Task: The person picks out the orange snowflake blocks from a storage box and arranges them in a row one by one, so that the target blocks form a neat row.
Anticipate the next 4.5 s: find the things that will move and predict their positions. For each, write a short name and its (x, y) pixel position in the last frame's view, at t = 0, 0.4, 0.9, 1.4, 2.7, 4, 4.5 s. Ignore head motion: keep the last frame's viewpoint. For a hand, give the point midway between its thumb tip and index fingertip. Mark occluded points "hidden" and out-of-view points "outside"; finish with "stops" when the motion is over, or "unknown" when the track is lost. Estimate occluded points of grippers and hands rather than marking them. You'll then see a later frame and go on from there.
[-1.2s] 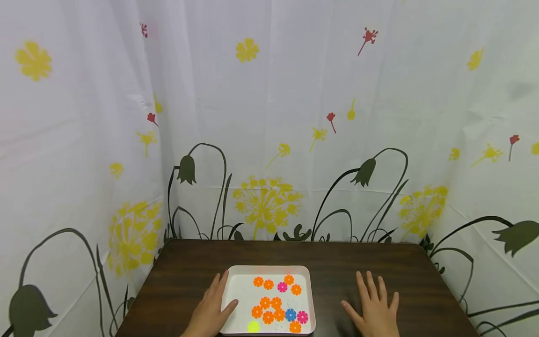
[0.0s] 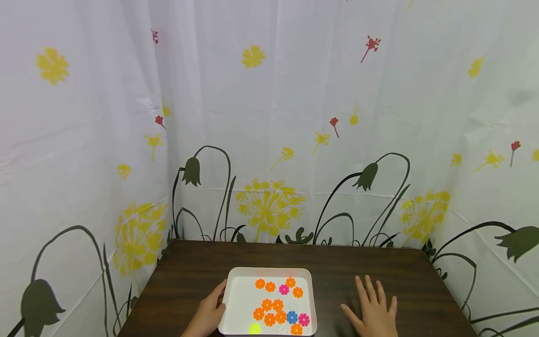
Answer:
right hand: (337, 288) (338, 289) (330, 286) (312, 282) (276, 284) (284, 295) (284, 296)

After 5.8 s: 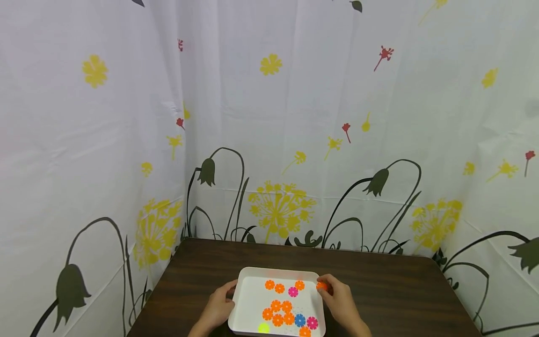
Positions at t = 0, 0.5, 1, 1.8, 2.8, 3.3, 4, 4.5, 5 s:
orange snowflake block: (322, 286) (337, 288) (345, 296) (346, 301) stops
right hand: (306, 283) (321, 285) (329, 292) (330, 298) (324, 283) (312, 275) (298, 272) (291, 276) (288, 281)

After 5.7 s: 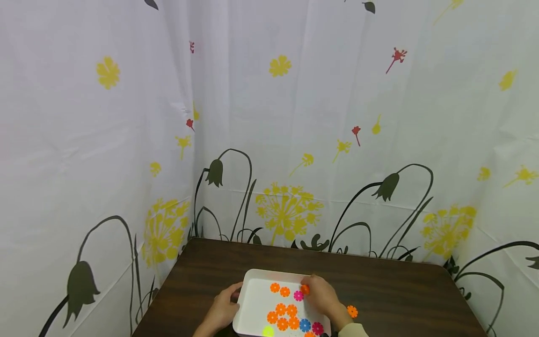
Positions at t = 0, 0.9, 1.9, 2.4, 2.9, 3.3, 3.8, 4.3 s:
orange snowflake block: (305, 289) (305, 291) (305, 292) (306, 293) (312, 284) (323, 281) (331, 279) (350, 281)
right hand: (292, 288) (292, 291) (292, 292) (292, 290) (296, 288) (308, 282) (315, 280) (333, 280)

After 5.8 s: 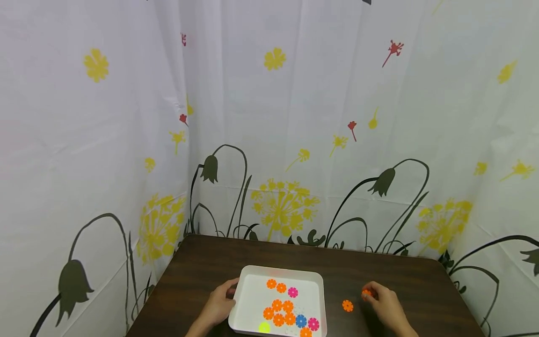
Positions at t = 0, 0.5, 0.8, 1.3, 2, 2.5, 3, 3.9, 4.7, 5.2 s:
orange snowflake block: (367, 293) (366, 298) (365, 302) (363, 304) stops
right hand: (350, 291) (349, 297) (347, 300) (345, 301) (347, 294) (327, 276) (307, 278) (285, 279) (278, 284) (276, 294)

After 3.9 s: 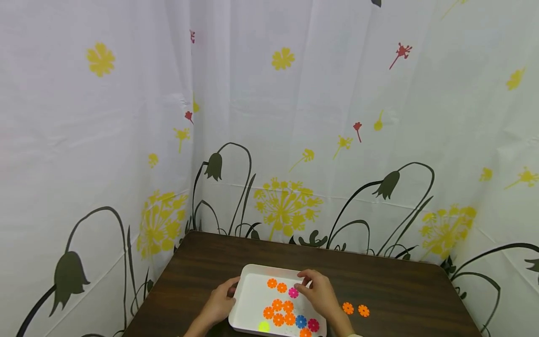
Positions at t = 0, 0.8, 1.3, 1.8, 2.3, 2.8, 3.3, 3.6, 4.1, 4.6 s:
orange snowflake block: (288, 306) (288, 306) (288, 306) (288, 306) (288, 305) (289, 305) (292, 298) (297, 291) (307, 287) (321, 285)
right hand: (286, 279) (278, 284) (276, 294) (276, 302) (275, 304) (276, 305) (277, 297) (283, 289) (292, 284) (305, 282)

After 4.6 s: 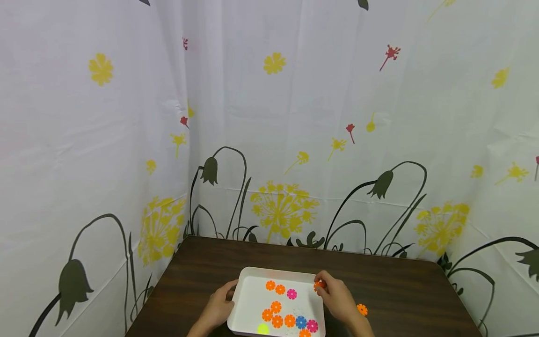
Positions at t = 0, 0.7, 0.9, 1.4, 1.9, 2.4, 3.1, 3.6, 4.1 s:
orange snowflake block: (318, 286) (333, 288) (337, 288) (351, 290) (361, 293) (371, 297) (374, 309) stops
right hand: (303, 283) (319, 283) (324, 283) (336, 285) (348, 288) (357, 292) (358, 304) stops

